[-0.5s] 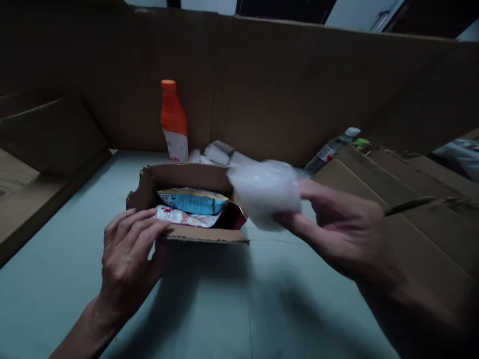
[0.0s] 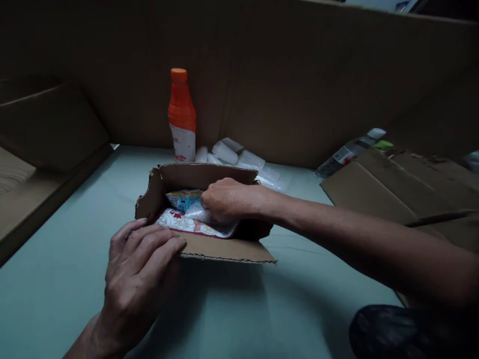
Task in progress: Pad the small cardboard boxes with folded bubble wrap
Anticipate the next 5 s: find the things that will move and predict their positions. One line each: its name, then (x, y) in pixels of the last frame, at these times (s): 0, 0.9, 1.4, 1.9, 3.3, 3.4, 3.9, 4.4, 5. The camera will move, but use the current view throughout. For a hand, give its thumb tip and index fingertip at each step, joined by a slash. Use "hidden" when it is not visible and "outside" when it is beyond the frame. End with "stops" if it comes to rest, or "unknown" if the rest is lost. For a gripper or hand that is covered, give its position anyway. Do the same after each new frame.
bubble wrap piece: (199, 211) (218, 206) (218, 206) (218, 206) hidden hidden hidden hidden hidden
small cardboard box with blue and white packets: (204, 221) (270, 211) (219, 222) (195, 222) (64, 151) stops
small cardboard box with white carton: outside outside outside outside outside outside outside hidden (246, 262)
left hand: (173, 250)/(187, 240) (213, 247)/(199, 217) (165, 282)/(151, 243) (153, 279)/(120, 219) (104, 268)/(106, 248) (132, 271)/(134, 252) (220, 307)/(226, 287) (223, 313)/(218, 272) (195, 282)/(185, 262)
right hand: (209, 216)/(211, 214) (284, 240)/(287, 230) (244, 246)/(251, 238) (215, 241)/(220, 229) (140, 234)/(138, 217) (196, 227)/(193, 215) outside (393, 349)/(385, 354) (290, 294)/(277, 264)

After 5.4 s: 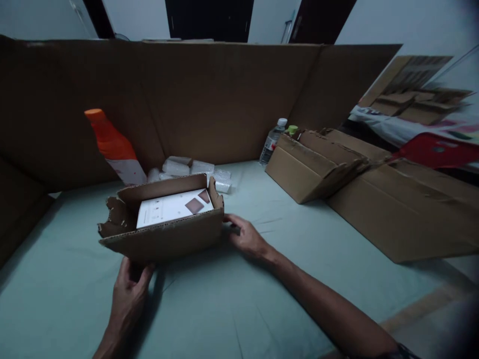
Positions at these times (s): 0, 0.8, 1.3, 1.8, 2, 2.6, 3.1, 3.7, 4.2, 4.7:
small cardboard box with white carton: (166, 221) (165, 225) (165, 225) (174, 199) stops
bubble wrap piece: hidden (240, 246) (215, 322) (215, 335) (215, 335) (209, 318) (211, 322) (205, 333) (180, 350) (193, 295)
left hand: (152, 259)/(143, 251) (146, 272)/(121, 252) outside/(168, 321) (155, 237)/(136, 221) (160, 278)/(152, 253) outside outside/(216, 353) outside outside/(124, 314) (142, 332)/(149, 304)
right hand: (226, 230)/(216, 213) (259, 274)/(257, 272) outside/(229, 339) (212, 217)/(209, 203) (228, 246)/(222, 232) (213, 273)/(205, 253) (236, 347)/(221, 316) (234, 334)/(214, 311) (207, 345)/(196, 342) (202, 247)/(201, 253)

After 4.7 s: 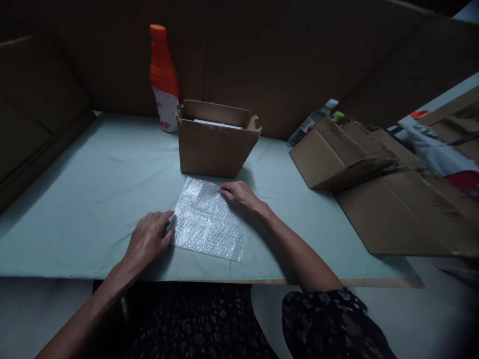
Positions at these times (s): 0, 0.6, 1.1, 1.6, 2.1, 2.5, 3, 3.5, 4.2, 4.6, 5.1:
bubble wrap piece: (208, 218) (210, 222) (214, 220) (211, 218) (210, 218) (210, 217) (207, 236) (210, 228) (207, 218) (210, 223) (206, 223)
left hand: (169, 226)/(175, 213) (194, 211)/(196, 190) (198, 221)/(198, 200) (182, 251)/(197, 235) (184, 213)/(183, 207) (182, 214)/(179, 197) (195, 199)/(210, 187) (181, 269)/(203, 252) (195, 244)/(198, 223) (199, 229)/(201, 219) (199, 223)/(185, 207)
right hand: (222, 191)/(219, 195) (206, 202)/(203, 183) (230, 216)/(230, 197) (246, 235)/(233, 230) (240, 221)/(237, 214) (232, 212)/(233, 203) (218, 261)/(213, 238) (216, 262)/(211, 244) (215, 240)/(208, 239) (217, 227)/(213, 225) (210, 228)/(206, 221)

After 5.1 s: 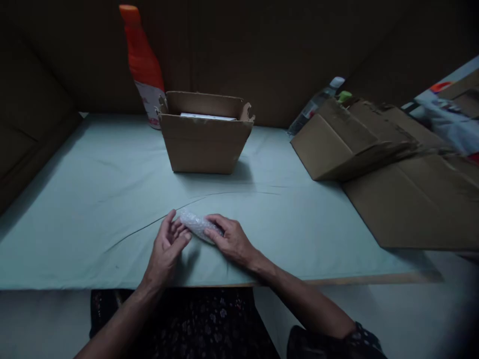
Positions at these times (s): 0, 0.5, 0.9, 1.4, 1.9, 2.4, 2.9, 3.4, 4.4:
small cardboard box with white carton: (206, 134) (206, 134) (206, 134) (206, 134) (207, 136) (205, 135) (208, 133) (211, 129) (188, 133)
bubble wrap piece: (198, 225) (201, 238) (201, 236) (221, 143) (173, 112) (178, 124) (179, 126) (180, 120) (180, 120)
left hand: (189, 227)/(176, 209) (203, 237)/(180, 206) (202, 242)/(203, 235) (180, 169)/(180, 144) (171, 139)/(173, 131) (169, 138)/(172, 134) (170, 137)/(173, 135) (171, 143)/(151, 121) (156, 161)/(136, 135)
right hand: (203, 231)/(199, 223) (198, 238)/(196, 218) (204, 232)/(201, 212) (231, 147)/(230, 136) (191, 104)/(174, 109) (185, 113)/(171, 127) (184, 127)/(177, 130) (257, 106)/(255, 91) (213, 155)/(219, 140)

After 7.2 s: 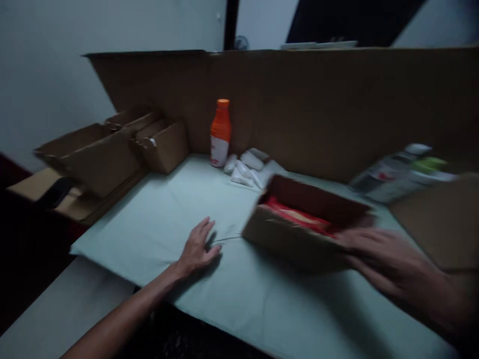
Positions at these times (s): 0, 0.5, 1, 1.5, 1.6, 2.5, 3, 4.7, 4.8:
small cardboard box with red snack packets: (334, 219) (267, 233) (259, 194) (260, 190) (259, 189) (261, 195) stops
bubble wrap piece: hidden hidden hidden (274, 173) (287, 171) (295, 260) (299, 285) (295, 287) (295, 287)
left hand: (217, 248)/(216, 225) (225, 252)/(220, 245) (228, 215)/(224, 206) (226, 217)/(224, 214) (226, 216)/(224, 213) (223, 233)/(214, 211) (236, 253)/(234, 240) (263, 303)/(271, 286) (261, 301)/(271, 285)

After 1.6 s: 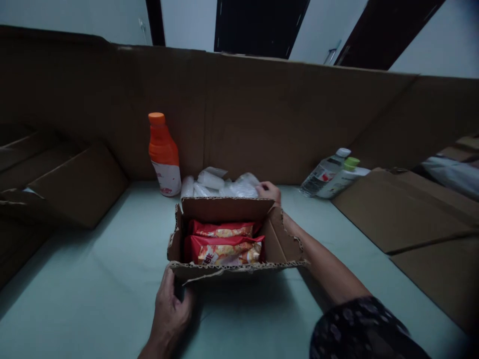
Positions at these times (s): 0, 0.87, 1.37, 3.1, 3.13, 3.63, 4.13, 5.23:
small cardboard box with red snack packets: (228, 242) (242, 292) stops
bubble wrap piece: (247, 185) (292, 323) outside outside outside outside outside outside
left hand: (191, 279)/(188, 272) (190, 338)/(169, 290) outside/(210, 329) outside outside outside outside outside
right hand: (256, 186)/(257, 188) outside/(311, 333) outside/(318, 356) unknown

